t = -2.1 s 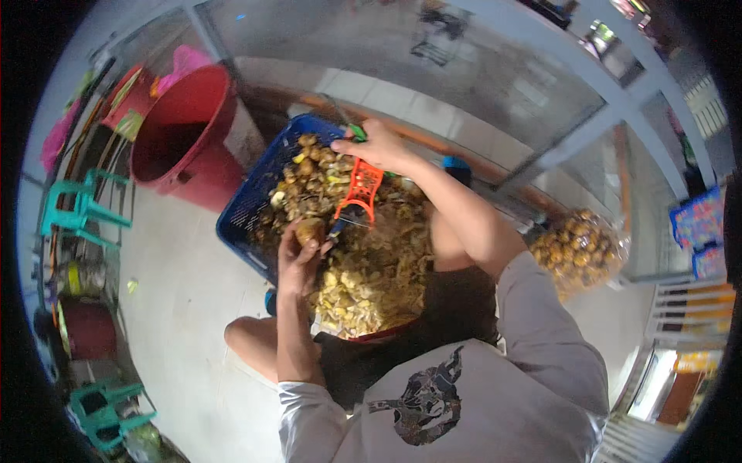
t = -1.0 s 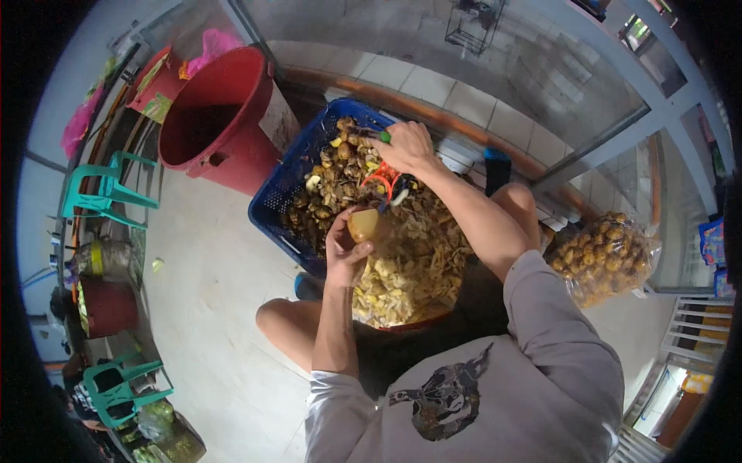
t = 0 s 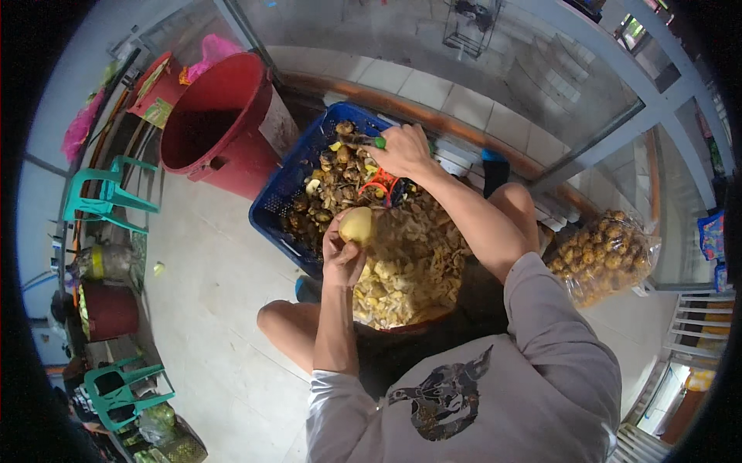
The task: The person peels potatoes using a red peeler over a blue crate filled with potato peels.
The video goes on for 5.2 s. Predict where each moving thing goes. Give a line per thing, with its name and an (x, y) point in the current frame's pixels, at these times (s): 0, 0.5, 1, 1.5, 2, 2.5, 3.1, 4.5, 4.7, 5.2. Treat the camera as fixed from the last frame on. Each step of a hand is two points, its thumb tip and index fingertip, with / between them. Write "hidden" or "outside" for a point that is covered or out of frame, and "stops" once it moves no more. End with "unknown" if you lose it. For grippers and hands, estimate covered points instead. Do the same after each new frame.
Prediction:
red-orange Y peeler: (381, 184) (370, 200) (370, 211) (374, 200) (384, 186) (383, 194) (373, 200) (367, 205) (372, 191) (369, 204)
green-handled knife: (370, 141) (351, 155) (345, 173) (351, 160) (368, 144) (360, 153) (350, 156) (345, 160) (358, 145) (348, 160)
medium potato: (356, 225) (352, 224) (353, 222) (363, 228) (368, 239) (369, 235) (352, 229) stops
left hand: (354, 243)/(355, 208) (351, 244)/(349, 210) (358, 241)/(346, 210) (365, 250)/(356, 213) (374, 263)/(363, 222) (365, 260)/(362, 214) (347, 249)/(345, 213) (352, 250)/(343, 208) (343, 257)/(344, 212) (355, 252)/(343, 209)
right hand: (366, 151)/(385, 157) (349, 164)/(374, 170) (346, 176)/(368, 172) (351, 170)/(369, 165) (364, 154)/(386, 154) (360, 163)/(381, 163) (346, 166)/(371, 168) (346, 160)/(366, 162) (350, 154)/(375, 163) (346, 170)/(369, 171)

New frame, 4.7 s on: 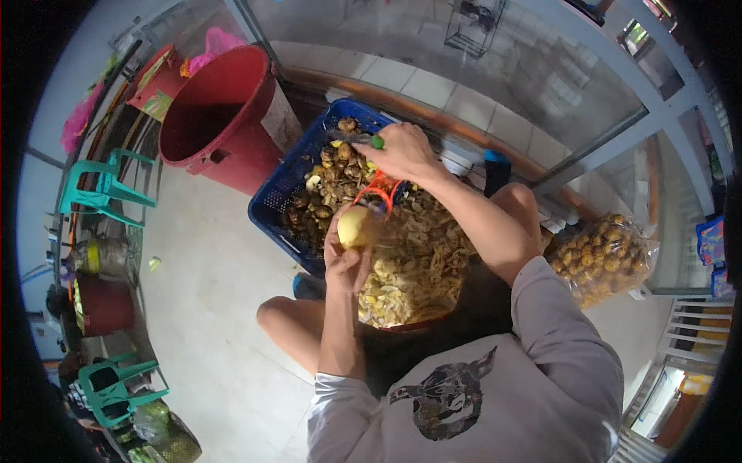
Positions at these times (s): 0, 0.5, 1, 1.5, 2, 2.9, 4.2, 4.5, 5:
red-orange Y peeler: (381, 188) (378, 201) (374, 214) (386, 187) (380, 203) (375, 209) (385, 180) (383, 195) (388, 210)
green-handled knife: (369, 141) (359, 156) (351, 172) (372, 142) (359, 161) (353, 166) (378, 133) (366, 150) (355, 179)
medium potato: (357, 227) (360, 225) (362, 227) (365, 225) (359, 221) (353, 218) (348, 215) (354, 232) (379, 243)
left hand: (352, 253)/(353, 207) (364, 248)/(352, 204) (364, 246)/(355, 206) (370, 246)/(361, 206) (363, 242)/(354, 203) (352, 240)/(349, 200) (325, 227)/(344, 202) (368, 233)/(359, 220) (392, 258)/(390, 237)
right hand: (361, 150)/(385, 159) (356, 165)/(379, 167) (353, 170)/(374, 167) (370, 154)/(389, 155) (364, 168)/(378, 164) (353, 166)/(376, 162) (374, 143)/(395, 148) (365, 158)/(389, 158) (362, 182)/(382, 176)

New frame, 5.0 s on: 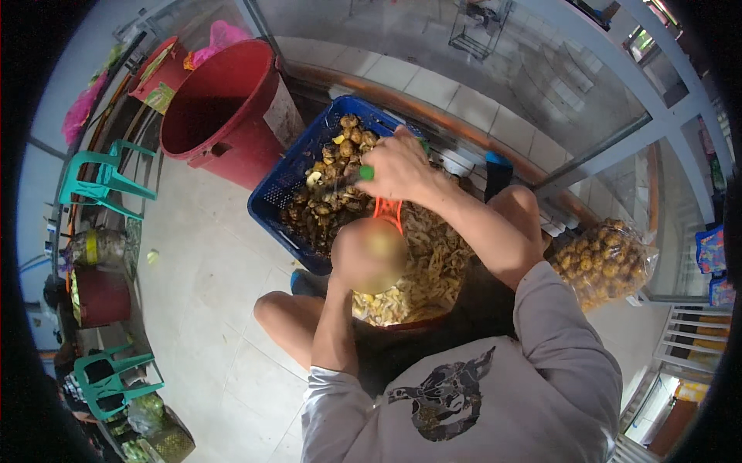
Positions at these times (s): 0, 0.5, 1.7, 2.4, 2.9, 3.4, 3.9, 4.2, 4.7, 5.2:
red-orange Y peeler: (388, 208) (391, 213) (379, 205) (388, 206) (397, 184) (423, 171) (435, 174) (433, 178) stops
green-handled knife: (356, 176) (358, 177) (364, 159) (357, 172) (383, 138) (417, 119) (426, 125) (423, 134) stops
medium potato: (378, 241) (376, 241) (348, 226) (377, 236) (350, 234) (267, 153) hidden hidden hidden hidden
left hand: (391, 256)/(390, 235) (390, 258)/(392, 238) (372, 230)/(361, 217) (386, 237)/(378, 224) (381, 238)/(361, 216) (265, 156)/(273, 151) (357, 229)/(359, 220) (359, 226)/(360, 223) (350, 228)/(359, 216) (361, 232)/(365, 213)
right hand: (363, 179)/(383, 174) (365, 188)/(383, 182) (359, 173)/(386, 173) (365, 182)/(381, 172) (380, 150)/(398, 144) (403, 127)/(434, 140) (416, 132)/(445, 140) (413, 140)/(437, 140) (416, 145)/(439, 143) (417, 148)/(439, 149)

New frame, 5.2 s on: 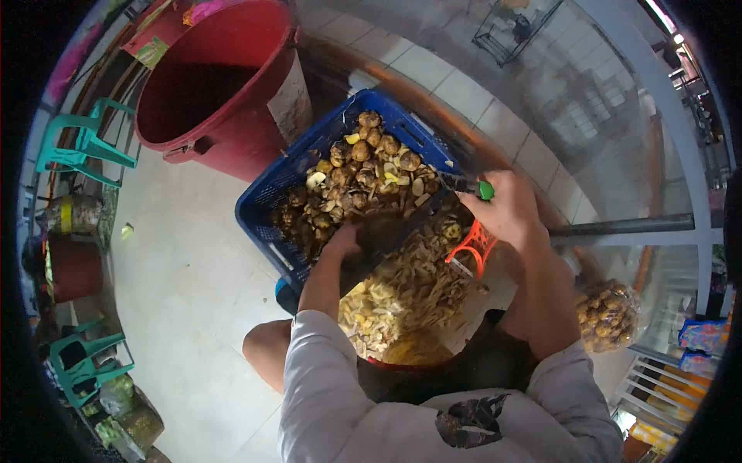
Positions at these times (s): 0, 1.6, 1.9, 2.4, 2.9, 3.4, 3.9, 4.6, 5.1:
red-orange Y peeler: (474, 244) (427, 305) (425, 313) (415, 305) (408, 306) (416, 320) (469, 316) (459, 324) (474, 310)
green-handled knife: (472, 186) (391, 264) (384, 269) (386, 259) (386, 256) (395, 276) (404, 293) (410, 319) (415, 278)
large potato: hidden (346, 267) (350, 273) (356, 277) (355, 278) (366, 276) (360, 300) (373, 310) (342, 286)
left hand: (356, 247)/(362, 225) (367, 298)/(328, 242) (375, 312)/(322, 237) (383, 314)/(328, 242) (383, 315)/(331, 245) (388, 306)/(351, 234) (381, 341)/(343, 255) (385, 352)/(363, 269) (370, 336)/(322, 243)
right hand: (461, 198)/(485, 202) (400, 268)/(430, 266) (391, 280)/(423, 272) (394, 272)/(410, 266) (397, 280)/(402, 271) (399, 288)/(416, 276) (403, 325)/(430, 323) (404, 346)/(433, 341) (414, 307)/(441, 308)

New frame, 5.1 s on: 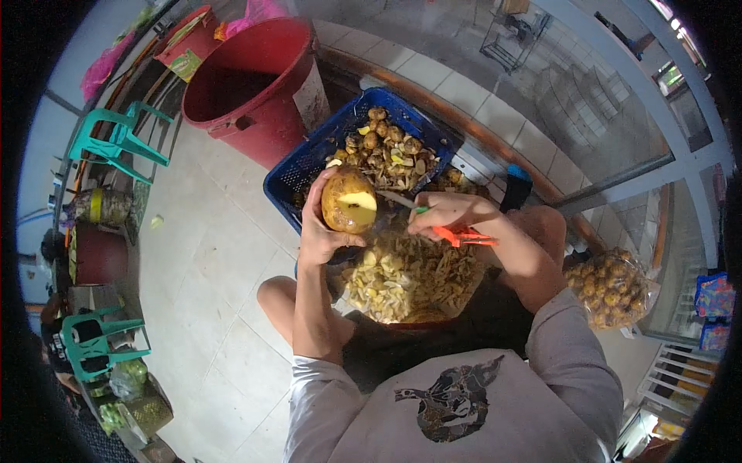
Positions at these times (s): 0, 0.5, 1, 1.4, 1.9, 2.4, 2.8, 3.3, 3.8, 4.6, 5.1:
red-orange Y peeler: (461, 236) (459, 240) (456, 247) (430, 257) (418, 260) (412, 258) (405, 248) (438, 226) (433, 227) (414, 204) (419, 183)
green-handled knife: (409, 205) (402, 218) (401, 240) (388, 216) (386, 218) (385, 216) (386, 198) (414, 185) (409, 179) (408, 162) (416, 136)
large potato: (349, 201) (367, 221) (374, 228) (365, 210) (357, 195) (359, 196) (364, 196) (357, 202) (352, 204) (394, 216) (408, 238)
left hand: (369, 245)/(337, 171) (376, 268)/(355, 184) (377, 275)/(367, 194) (381, 253)/(357, 180) (388, 228)/(342, 169) (388, 228)/(341, 169) (395, 226)/(350, 168) (382, 238)/(347, 172) (342, 228)/(351, 178) (411, 248)/(392, 192) (372, 196)/(366, 188)
right hand: (409, 231)/(432, 234) (401, 246)/(427, 245) (403, 268)/(431, 266) (399, 230)/(423, 231) (398, 225)/(414, 218) (400, 221)/(415, 212) (404, 213)/(415, 206) (409, 191)/(432, 204) (417, 190)/(434, 192) (418, 163)/(416, 146) (417, 147)/(429, 151)

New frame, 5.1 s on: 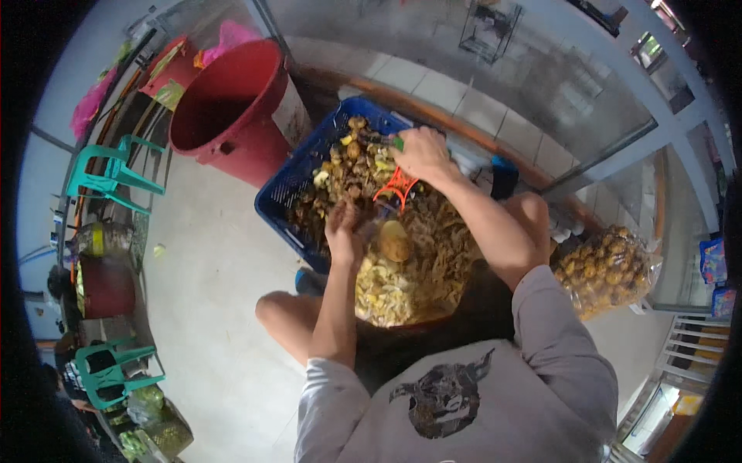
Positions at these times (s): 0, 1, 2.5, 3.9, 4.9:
red-orange Y peeler: (398, 186) (442, 182) (428, 212) (375, 220) (374, 227)
green-handled knife: (388, 141) (433, 132) (419, 166) (361, 196) (360, 207)
large potato: (394, 241) hidden (278, 332) (361, 223) (362, 229)
left hand: (353, 204)/(348, 198) (252, 349)/(250, 344) (272, 334)/(271, 323) (333, 205)/(357, 199) (334, 205)/(362, 197)
right hand: (390, 152)/(403, 154) (418, 137)/(445, 144) (408, 178)/(443, 187) (376, 196)/(374, 185) (371, 204)/(371, 189)

